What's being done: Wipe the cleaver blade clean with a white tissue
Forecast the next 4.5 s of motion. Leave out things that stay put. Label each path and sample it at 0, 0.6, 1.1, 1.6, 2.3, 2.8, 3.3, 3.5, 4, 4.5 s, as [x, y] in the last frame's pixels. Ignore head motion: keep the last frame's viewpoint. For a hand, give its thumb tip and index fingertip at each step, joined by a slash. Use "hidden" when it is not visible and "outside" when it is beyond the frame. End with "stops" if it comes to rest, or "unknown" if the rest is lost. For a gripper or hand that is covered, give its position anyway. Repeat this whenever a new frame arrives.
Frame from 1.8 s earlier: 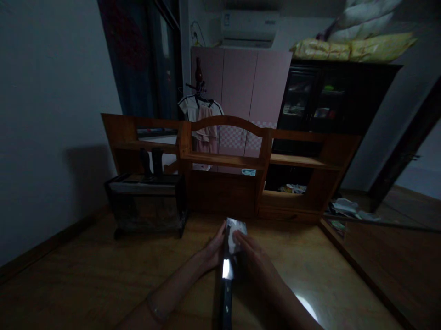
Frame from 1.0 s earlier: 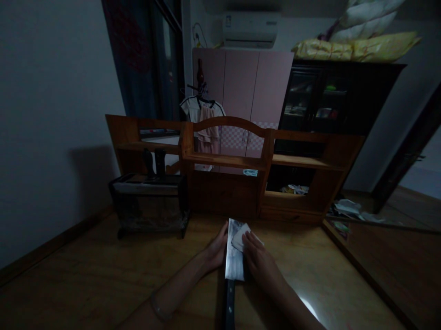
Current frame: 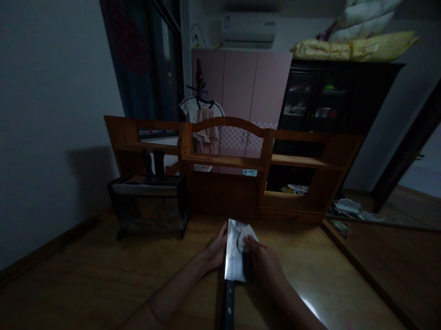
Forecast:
white tissue: [246, 238] [233, 244] [248, 236] [232, 245] [244, 232] [237, 235] [239, 240] [240, 241] [240, 237] [239, 234]
right hand: [253, 250]/[243, 236] [242, 259]/[227, 243] [257, 251]/[246, 237] [244, 262]/[225, 249] [254, 247]/[245, 232] [240, 256]/[233, 237] [249, 250]/[239, 235] [247, 253]/[237, 239] [250, 252]/[238, 234] [249, 253]/[237, 232]

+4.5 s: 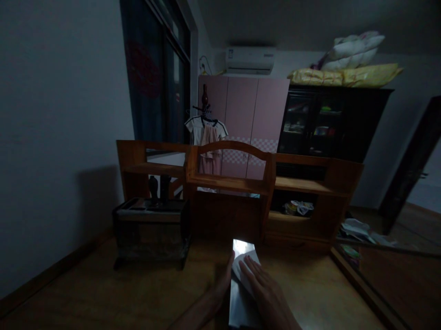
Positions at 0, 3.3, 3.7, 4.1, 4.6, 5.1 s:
white tissue: [244, 267] [243, 274] [243, 271] [248, 269] [242, 276] [250, 267]
right hand: [254, 290]/[242, 264] [249, 300]/[236, 269] [256, 293]/[245, 265] [260, 293]/[247, 264] [251, 299]/[238, 270] [261, 284]/[251, 260]

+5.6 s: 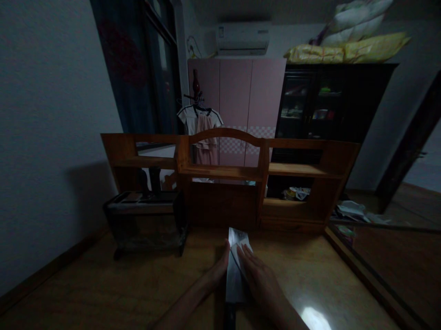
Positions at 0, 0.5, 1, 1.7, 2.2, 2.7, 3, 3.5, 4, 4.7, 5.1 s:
right hand: [249, 269]/[238, 249] [243, 280]/[231, 257] [256, 267]/[244, 245] [249, 272]/[236, 250] [248, 275]/[235, 253] [257, 271]/[243, 247] [247, 278]/[232, 254] [255, 274]/[239, 249] [253, 273]/[237, 251] [251, 276]/[233, 255] [252, 272]/[236, 253]

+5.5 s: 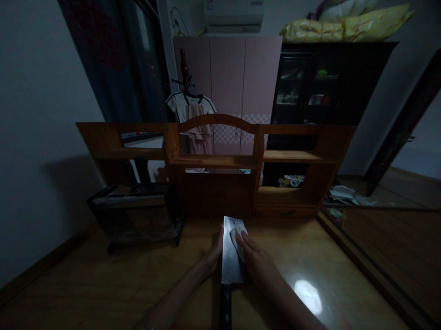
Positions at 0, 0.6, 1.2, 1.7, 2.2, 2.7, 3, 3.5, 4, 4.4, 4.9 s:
white tissue: [239, 241] [230, 247] [242, 240] [230, 246] [243, 238] [230, 245] [237, 239] [247, 229] [237, 236] [247, 234] [247, 235]
left hand: [224, 226]/[244, 236] [223, 227]/[242, 240] [225, 225]/[243, 234] [223, 226]/[240, 238] [225, 225]/[242, 233] [222, 225]/[240, 238] [223, 226]/[241, 234] [238, 241]/[244, 238] [244, 270]/[248, 237] stops
right hand: [249, 256]/[235, 235] [244, 267]/[225, 244] [252, 253]/[239, 233] [243, 269]/[225, 245] [254, 258]/[242, 232] [243, 268]/[225, 244] [248, 260]/[234, 236] [257, 248]/[250, 225] [243, 253]/[235, 233] [253, 253]/[246, 229] [255, 255]/[246, 230]

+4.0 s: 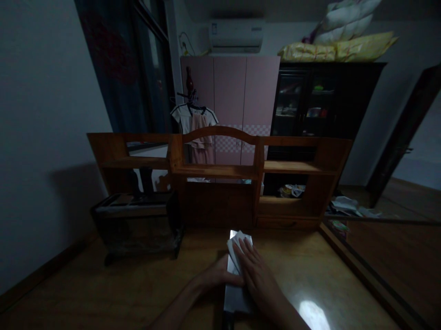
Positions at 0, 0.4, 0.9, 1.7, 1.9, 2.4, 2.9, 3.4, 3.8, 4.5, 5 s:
white tissue: [238, 248] [247, 246] [248, 247] [239, 243] [244, 240] [249, 240] [249, 241] [250, 241] [237, 244] [243, 241] [243, 240]
left hand: [245, 286]/[249, 250] [245, 285]/[249, 251] [244, 284]/[249, 251] [246, 291]/[249, 248] [246, 293]/[250, 249] [248, 289]/[251, 254] [248, 288]/[251, 256] [247, 288]/[251, 256] [248, 298]/[252, 254] [248, 299]/[251, 250] [246, 284]/[247, 253]
right hand: [244, 267]/[235, 245] [254, 267]/[247, 241] [256, 269]/[247, 242] [243, 261]/[236, 240] [248, 255]/[244, 235] [251, 254]/[249, 235] [252, 254]/[250, 234] [252, 255]/[251, 235] [239, 262]/[234, 240] [244, 256]/[242, 235] [246, 256]/[243, 235]

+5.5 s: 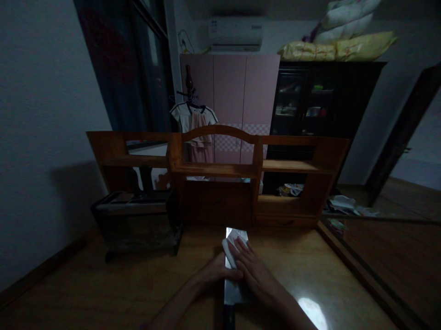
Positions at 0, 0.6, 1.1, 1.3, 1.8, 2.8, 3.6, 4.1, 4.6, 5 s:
steel cleaver with black handle: [235, 279] [236, 277] [236, 280] [236, 283] [237, 279] [230, 270] stops
white tissue: [231, 251] [242, 239] [232, 244] [234, 241] [245, 237] [230, 251] [231, 249] [240, 244] [230, 249] [232, 248]
left hand: [244, 277]/[246, 250] [244, 280]/[246, 243] [243, 289]/[248, 251] [243, 292]/[250, 251] [244, 285]/[248, 248] [223, 236]/[240, 242] [220, 232]/[241, 239] unknown
right hand: [239, 264]/[231, 244] [240, 260]/[241, 236] [233, 264]/[230, 240] [234, 260]/[232, 237] [243, 253]/[245, 232] [234, 268]/[228, 246] [234, 269]/[229, 245] [239, 263]/[244, 238] [234, 269]/[229, 246] [233, 269]/[230, 245]

